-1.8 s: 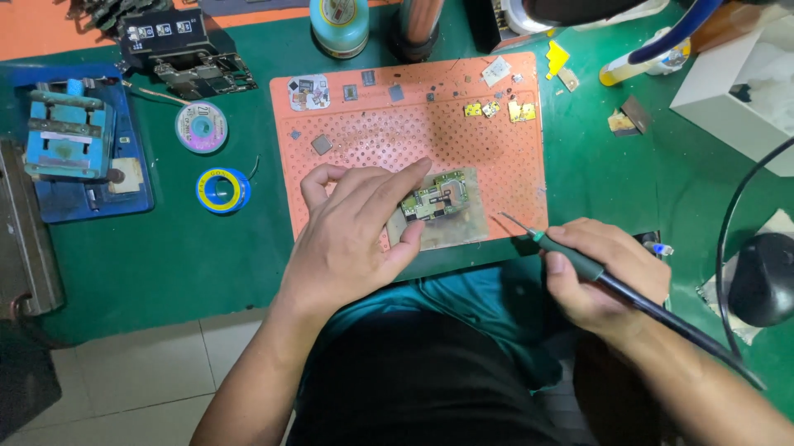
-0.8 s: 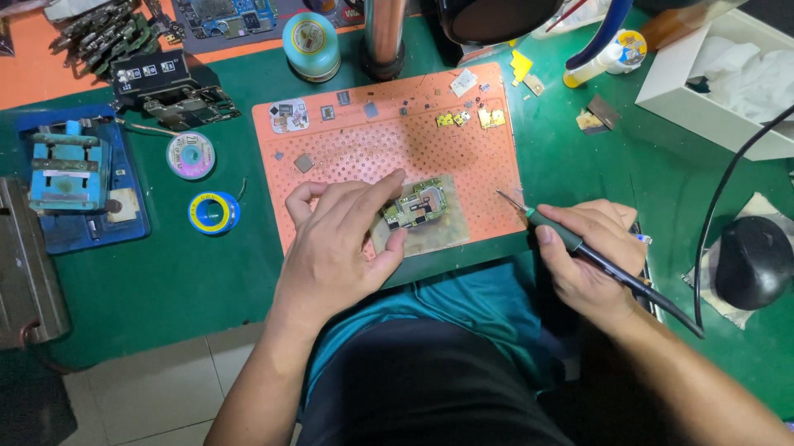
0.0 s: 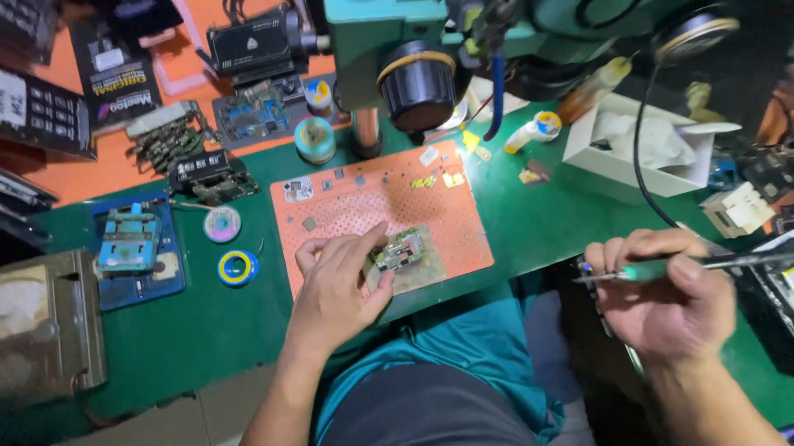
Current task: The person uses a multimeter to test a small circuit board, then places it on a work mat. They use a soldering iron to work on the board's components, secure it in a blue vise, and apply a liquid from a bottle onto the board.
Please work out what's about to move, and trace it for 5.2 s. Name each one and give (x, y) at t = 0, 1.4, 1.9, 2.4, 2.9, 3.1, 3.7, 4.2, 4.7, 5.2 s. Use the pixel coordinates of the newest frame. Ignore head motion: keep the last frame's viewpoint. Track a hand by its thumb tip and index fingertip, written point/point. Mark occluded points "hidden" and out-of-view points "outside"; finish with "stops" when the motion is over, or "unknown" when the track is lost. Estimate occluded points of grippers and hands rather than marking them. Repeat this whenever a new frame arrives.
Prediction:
small green circuit board: (397, 253) (396, 255) (392, 255) (386, 255) (385, 311) (456, 245) (456, 237) stops
small light blue clamp: (129, 239) (129, 239) (129, 239) (129, 239) (129, 239) (129, 236) (10, 296) stops
pastel desoldering wick spool: (222, 223) (222, 223) (222, 223) (222, 223) (222, 223) (222, 223) (222, 223) (220, 225) (235, 263) (213, 218)
blue and yellow solder wire spool: (237, 266) (237, 266) (237, 266) (237, 266) (237, 266) (237, 266) (237, 266) (237, 266) (248, 271) (222, 225)
left hand: (388, 276)/(386, 234) (393, 256)/(389, 224) unknown
right hand: (679, 270)/(641, 250) outside unknown

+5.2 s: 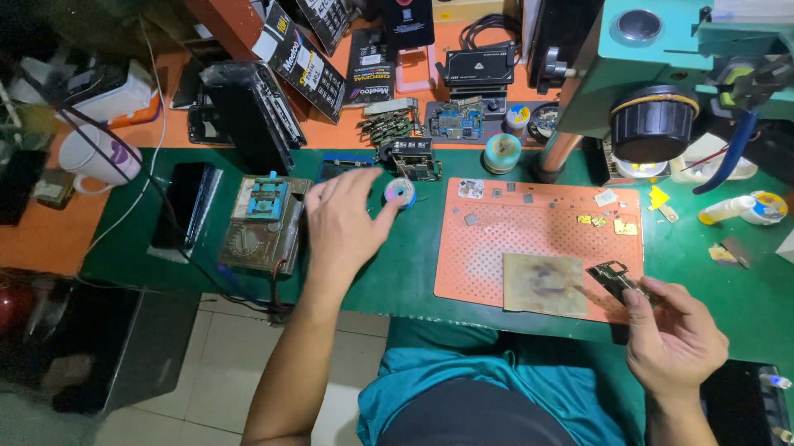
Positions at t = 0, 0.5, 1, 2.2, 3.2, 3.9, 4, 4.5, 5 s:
small green circuit board: (617, 280) (621, 278) (642, 278) (642, 278) (630, 272) (621, 278) (616, 286) (588, 293) (576, 284)
dark blue circuit board vise: (344, 171) (349, 189) (356, 187) (369, 265) (436, 259) (546, 268) (545, 268) (544, 261) (539, 261)
stained beige square pad: (543, 284) (543, 284) (543, 284) (455, 256) (312, 216) stops
left hand: (399, 201)/(377, 172) (384, 186)/(313, 166) (381, 211)/(322, 162) (422, 256)/(429, 241) (443, 308)/(438, 209) (544, 320)/(547, 233) (539, 315)/(539, 238) (567, 327)/(570, 269) (558, 299)/(553, 308)
right hand: (630, 289)/(651, 281) (637, 287)/(656, 278) (657, 287)/(681, 279) (656, 283)/(682, 277) (651, 285)/(663, 273) (628, 293)/(656, 269) (621, 295)/(629, 286) (615, 312)/(599, 304) (587, 296)/(578, 289)

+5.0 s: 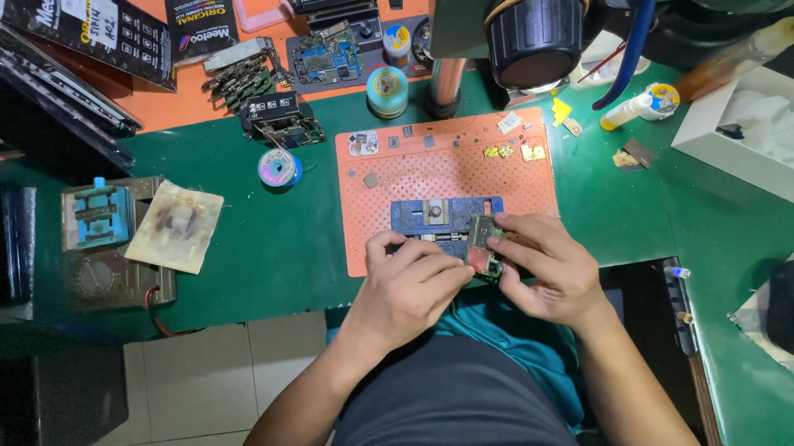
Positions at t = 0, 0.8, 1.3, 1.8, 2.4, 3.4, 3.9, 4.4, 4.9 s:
small green circuit board: (486, 245) (576, 260) (646, 293) (586, 291) (452, 261) (408, 243) (400, 236) (422, 238) (424, 240)
dark blue circuit board vise: (444, 229) (452, 255) (452, 265) (471, 260) (442, 228) (434, 232) (435, 233) (443, 236) (442, 236)
left hand: (470, 270)/(467, 279) (462, 308)/(425, 210) (452, 265)/(502, 272) (432, 287)/(467, 210) (450, 286)/(455, 236) (405, 267)/(395, 191) (405, 267)/(384, 183) (428, 267)/(408, 173) (428, 270)/(404, 164)
right hand: (501, 253)/(489, 250) (597, 271)/(605, 270) (665, 308)/(675, 305) (612, 299)/(621, 292) (469, 256)/(462, 253) (442, 241)/(441, 232) (453, 240)/(451, 236) stops

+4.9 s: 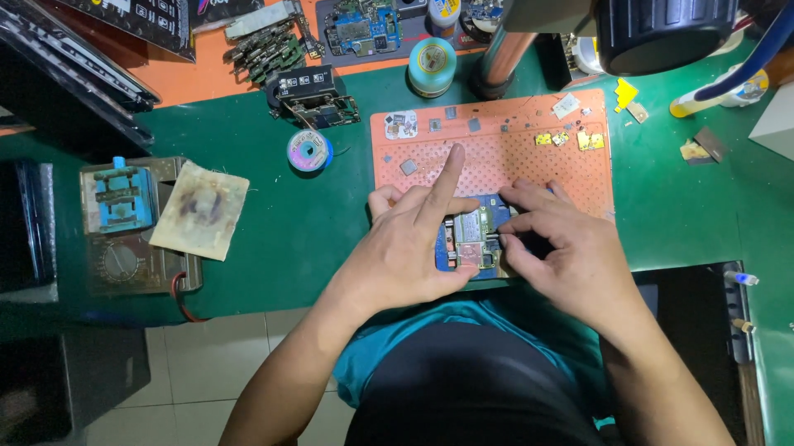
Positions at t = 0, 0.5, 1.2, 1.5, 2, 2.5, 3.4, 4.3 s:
small green circuit board: (474, 240) (475, 246) (477, 246) (477, 246) (476, 245) (474, 247) (471, 249) (479, 261)
left hand: (473, 271)/(459, 156) (476, 283)/(464, 163) (474, 279)/(465, 161) (475, 280)/(476, 166) (476, 275)/(470, 167) (471, 275)/(469, 172) (458, 303)/(440, 180) (477, 306)/(519, 214)
right hand: (507, 243)/(500, 232) (507, 246)/(500, 232) (508, 245)/(501, 234) (507, 244)/(500, 233) (505, 245)/(500, 230) (505, 246)/(501, 236) (532, 271)/(538, 232) (544, 285)/(536, 239)

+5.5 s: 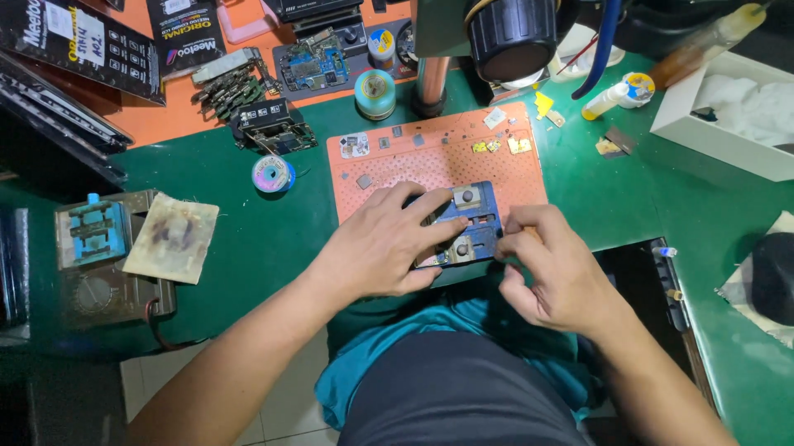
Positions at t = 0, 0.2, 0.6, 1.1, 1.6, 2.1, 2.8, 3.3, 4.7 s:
small green circuit board: (429, 251) (433, 255) (426, 229) (428, 235) (428, 234) (434, 231) (427, 239) (424, 244) hidden
small flat metal piece: (556, 118) (556, 118) (556, 118) (556, 118) (556, 118) (556, 118) (555, 118) (556, 118) (480, 214)
left hand: (436, 274)/(460, 228) (438, 276)/(458, 230) (439, 273)/(447, 229) (439, 272)/(460, 224) (433, 272)/(457, 226) (434, 268)/(470, 223) (443, 274)/(437, 211) (448, 273)/(463, 209) (444, 270)/(458, 229)
right hand: (503, 269)/(492, 251) (478, 269)/(481, 261) (451, 277)/(460, 263) (470, 176)/(464, 172) (619, 175)/(617, 168) (648, 203)/(642, 209) (573, 130)/(575, 139) (564, 127)/(570, 123) (486, 214)/(482, 211)

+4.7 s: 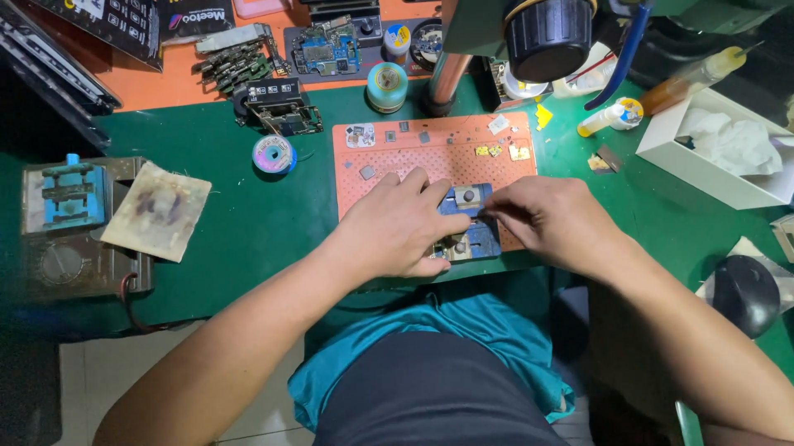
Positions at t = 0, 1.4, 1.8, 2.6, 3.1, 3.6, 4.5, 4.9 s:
dark blue circuit board vise: (453, 224) (451, 223) (454, 224) (450, 228) (487, 235) (456, 240) (465, 239) (468, 241)
left hand: (444, 264)/(461, 225) (465, 242)/(446, 216) (462, 218)/(455, 214) (412, 274)/(427, 171) (429, 267)/(423, 218) (442, 302)/(422, 218) (463, 305)/(423, 225) (453, 313)/(429, 199)
right hand: (492, 212)/(488, 209) (501, 230)/(497, 203) (492, 259)/(486, 190) (485, 268)/(483, 191) (469, 293)/(545, 243) (450, 312)/(505, 258) (533, 288)/(555, 245) (683, 111)/(730, 98)

